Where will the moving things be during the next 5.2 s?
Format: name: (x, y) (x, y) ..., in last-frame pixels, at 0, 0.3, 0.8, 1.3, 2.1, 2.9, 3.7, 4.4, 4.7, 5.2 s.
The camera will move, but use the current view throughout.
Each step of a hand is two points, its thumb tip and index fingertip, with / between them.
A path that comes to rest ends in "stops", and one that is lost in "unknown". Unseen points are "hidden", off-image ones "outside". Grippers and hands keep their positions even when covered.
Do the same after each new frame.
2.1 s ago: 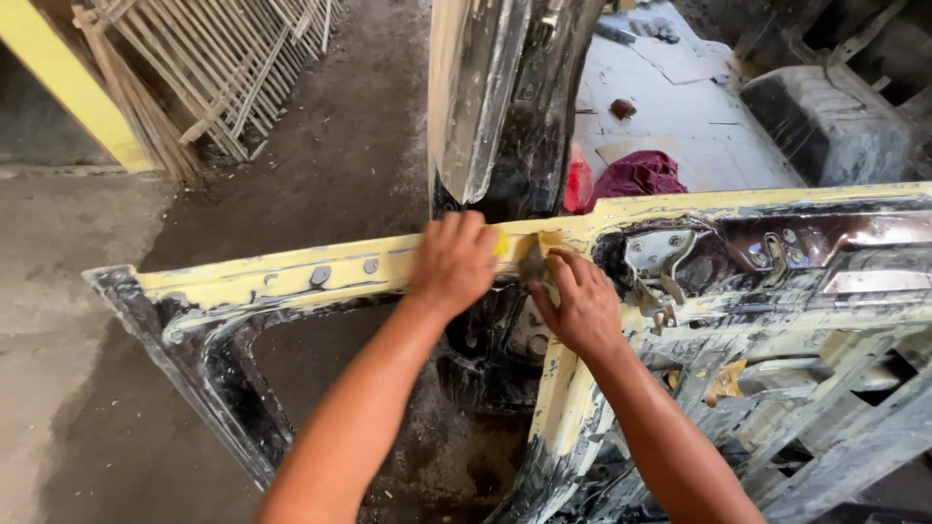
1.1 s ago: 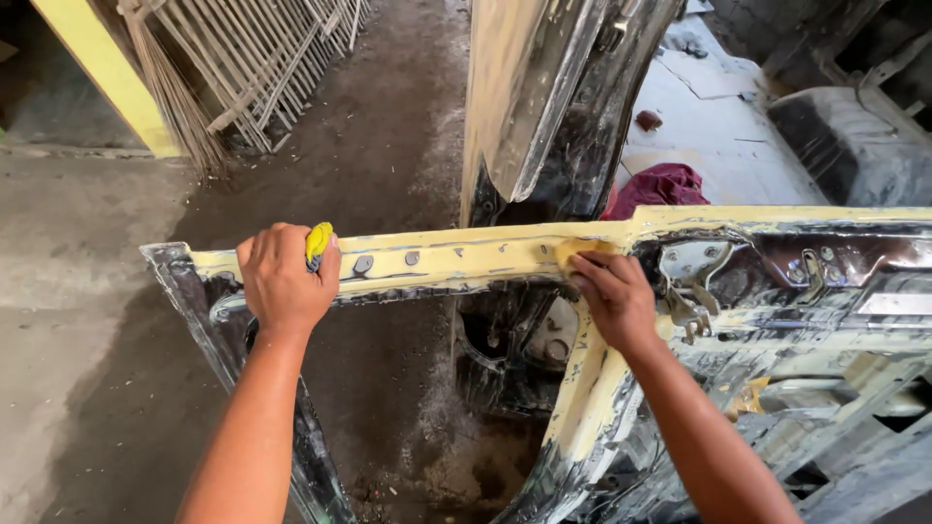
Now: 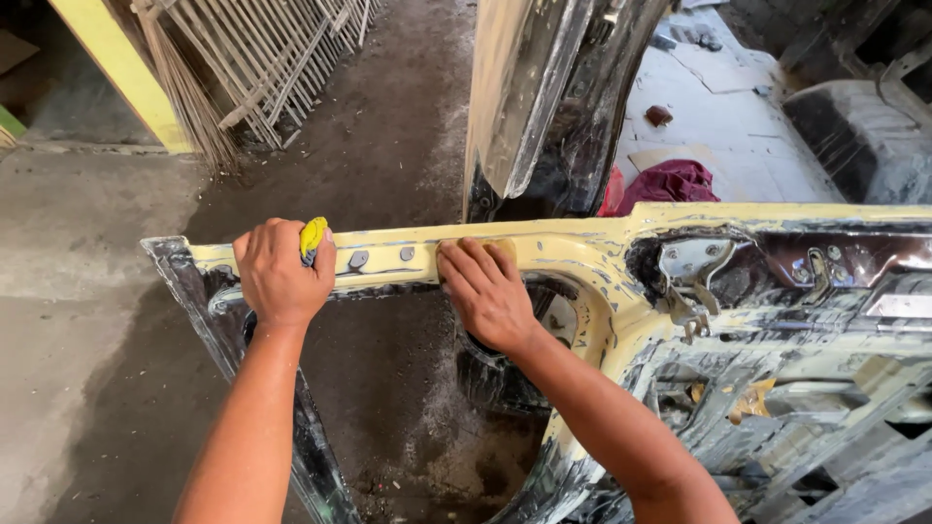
tan sandpaper sheet: (481, 253) (485, 255) (585, 257) (573, 255) (612, 277) (569, 265) (617, 292) (592, 262) (610, 286) (587, 286)
yellow and blue sponge: (312, 240) (311, 240) (424, 235) (503, 238) stops
left hand: (324, 233)/(305, 234) (324, 233)/(304, 234) (433, 247)/(418, 230) (508, 237)/(496, 226) (506, 236)/(491, 227) stops
right hand: (448, 287)/(440, 254) (462, 291)/(430, 262) (568, 274)/(564, 262) (550, 272)/(554, 260) (604, 290)/(617, 272) (571, 294)/(569, 263) (587, 299)/(619, 276) (563, 282)/(586, 273) (599, 294)/(606, 286) (586, 286)/(614, 260)

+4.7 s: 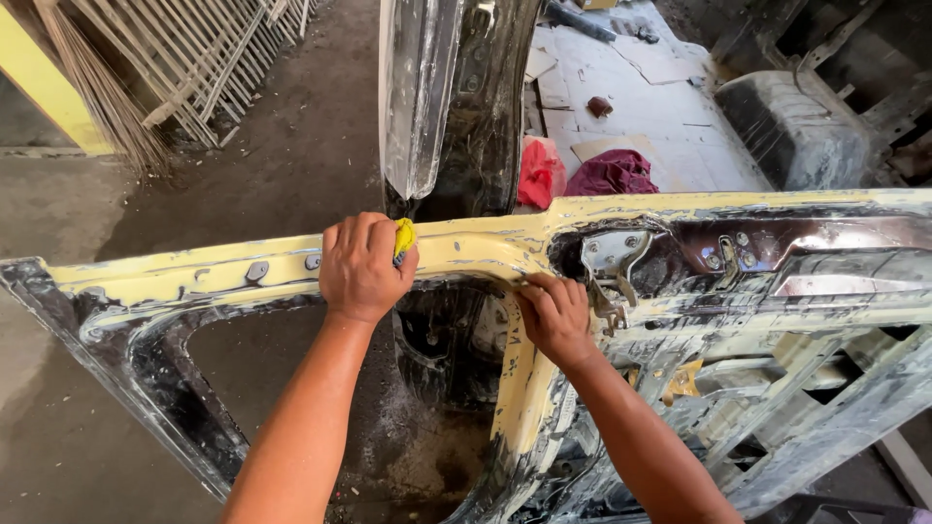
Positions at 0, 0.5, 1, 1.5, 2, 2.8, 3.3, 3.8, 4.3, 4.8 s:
tan sandpaper sheet: (527, 284) (504, 285) (485, 279) (470, 278) (474, 267) (525, 287) (523, 291) (531, 293) (525, 288) (511, 287)
right hand: (518, 292)/(522, 285) (506, 284)/(528, 258) (491, 282)/(498, 250) (473, 276)/(479, 234) (482, 271)/(492, 245) (530, 289)/(537, 278) (527, 285)/(537, 273) (540, 292)/(551, 283) (534, 287)/(544, 274) (517, 284)/(524, 266)

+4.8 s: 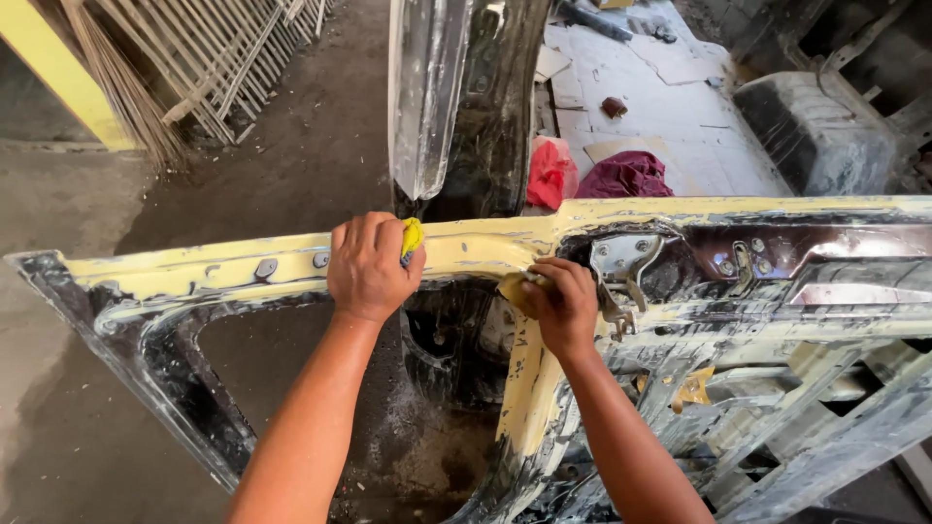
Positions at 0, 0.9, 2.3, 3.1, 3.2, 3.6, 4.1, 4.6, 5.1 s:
tan sandpaper sheet: (518, 288) (530, 261) (325, 254) (251, 254) (264, 253) (253, 274) (311, 271) (365, 272) (307, 272)
yellow and blue sponge: (411, 239) (502, 239) (152, 264) (124, 276) (126, 276) (119, 278) (93, 285) stops
left hand: (418, 245)/(402, 229) (508, 251)/(488, 233) (167, 254)/(137, 262) (142, 261)/(113, 270) (142, 263)/(114, 271) (131, 264)/(102, 273) (113, 275)/(84, 279) (113, 278)/(86, 284) (111, 274)/(83, 277)
right hand: (524, 285)/(532, 268) (534, 259)/(541, 253) (311, 291)/(311, 272) (239, 346)/(253, 261) (249, 342)/(259, 262) (223, 341)/(223, 279) (261, 326)/(283, 274) (310, 322)/(333, 273) (265, 326)/(288, 276)

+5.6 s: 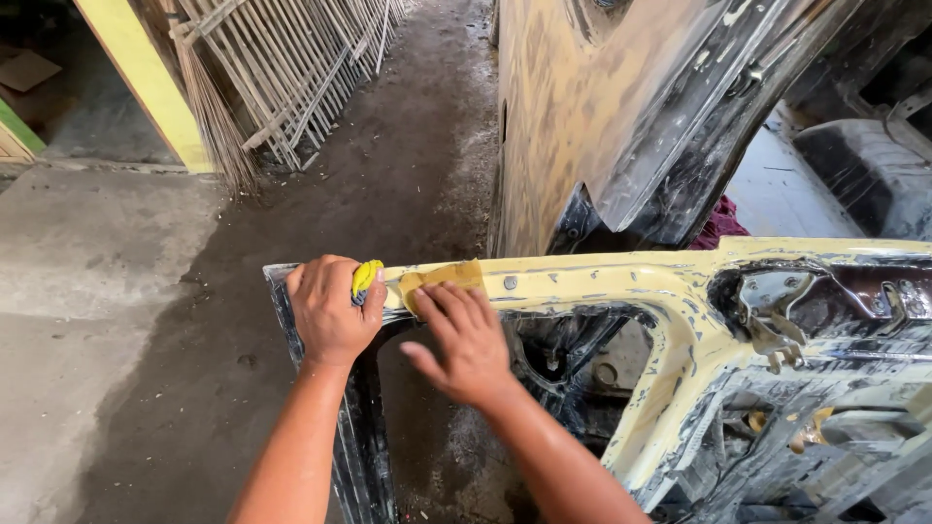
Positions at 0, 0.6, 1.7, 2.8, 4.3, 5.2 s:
tan sandpaper sheet: (443, 282) (449, 276) (494, 279) (618, 273) (610, 243) (439, 249)
yellow and blue sponge: (364, 281) (369, 276) (432, 267) (550, 262) (392, 265) (364, 269)
left hand: (383, 270)/(360, 273) (386, 269)/(366, 272) (441, 263)/(429, 256) (556, 270)/(544, 256) (406, 254)/(395, 251) (376, 255)/(365, 250)
right hand: (404, 344)/(421, 289) (415, 337)/(436, 279) (469, 330)/(491, 277) (577, 303)/(620, 265) (552, 294)/(590, 243) (397, 328)/(421, 254)

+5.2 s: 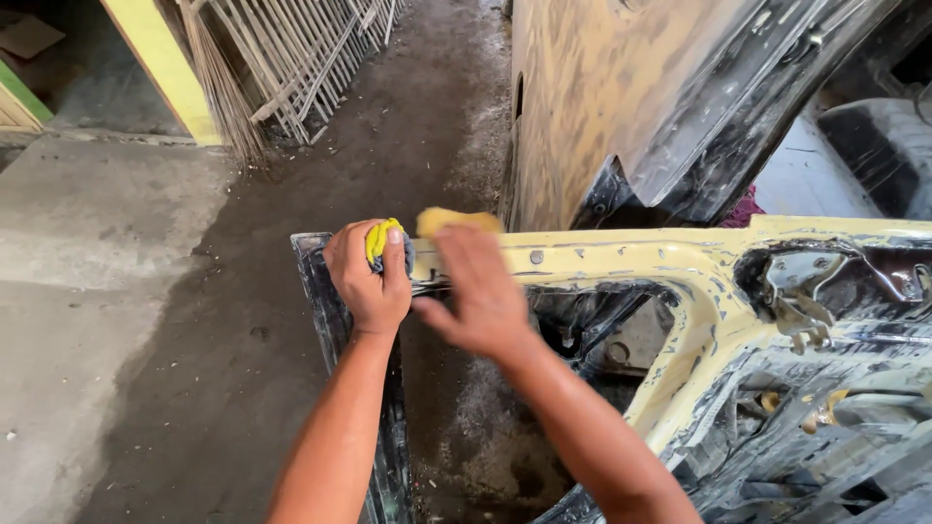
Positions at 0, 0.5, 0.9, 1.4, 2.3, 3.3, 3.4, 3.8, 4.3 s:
tan sandpaper sheet: (459, 226) (648, 226) (488, 230) (590, 259) (716, 252) (487, 259) (525, 252) (681, 252) (761, 280)
yellow and blue sponge: (384, 245) (391, 244) (394, 244) (393, 248) (549, 242) (412, 252) (412, 248) (482, 248) (657, 238)
left hand: (396, 230)/(385, 225) (406, 230)/(393, 229) (409, 230)/(397, 229) (408, 234)/(396, 231) (549, 254)/(542, 214) (421, 249)/(410, 228) (422, 248)/(410, 228) (488, 257)/(479, 226) (654, 254)/(655, 236)
right hand: (416, 304)/(441, 230) (604, 273)/(639, 225) (438, 309)/(475, 235) (558, 307)/(584, 263) (652, 281)/(702, 248) (452, 317)/(467, 262) (499, 304)/(514, 254) (616, 275)/(646, 250) (728, 316)/(760, 285)

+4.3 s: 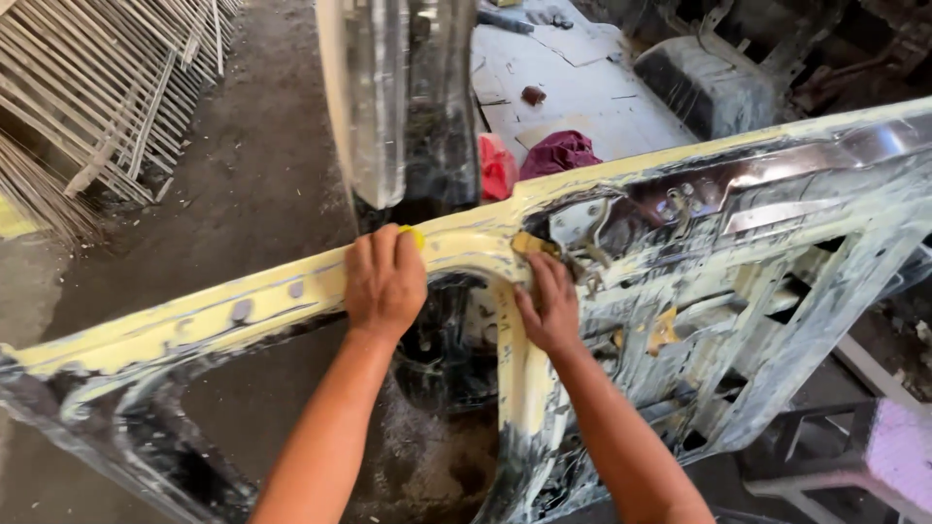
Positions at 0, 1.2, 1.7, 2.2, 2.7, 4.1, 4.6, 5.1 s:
tan sandpaper sheet: (534, 247) (520, 246) (511, 243) (531, 249) (529, 250) (481, 248) (490, 259) (507, 239)
yellow and blue sponge: (412, 237) (398, 244) stops
left hand: (417, 253)/(408, 236) (405, 243)/(396, 232) (405, 241)/(396, 228) (407, 244)/(396, 231) (407, 243)/(397, 229) (405, 243)/(394, 230) stops
right hand: (519, 288)/(533, 254) (483, 290)/(515, 243) (475, 288)/(503, 239) (497, 284)/(524, 245) (500, 296)/(523, 248) (459, 313)/(475, 258) (464, 315)/(476, 260) (482, 298)/(501, 247)

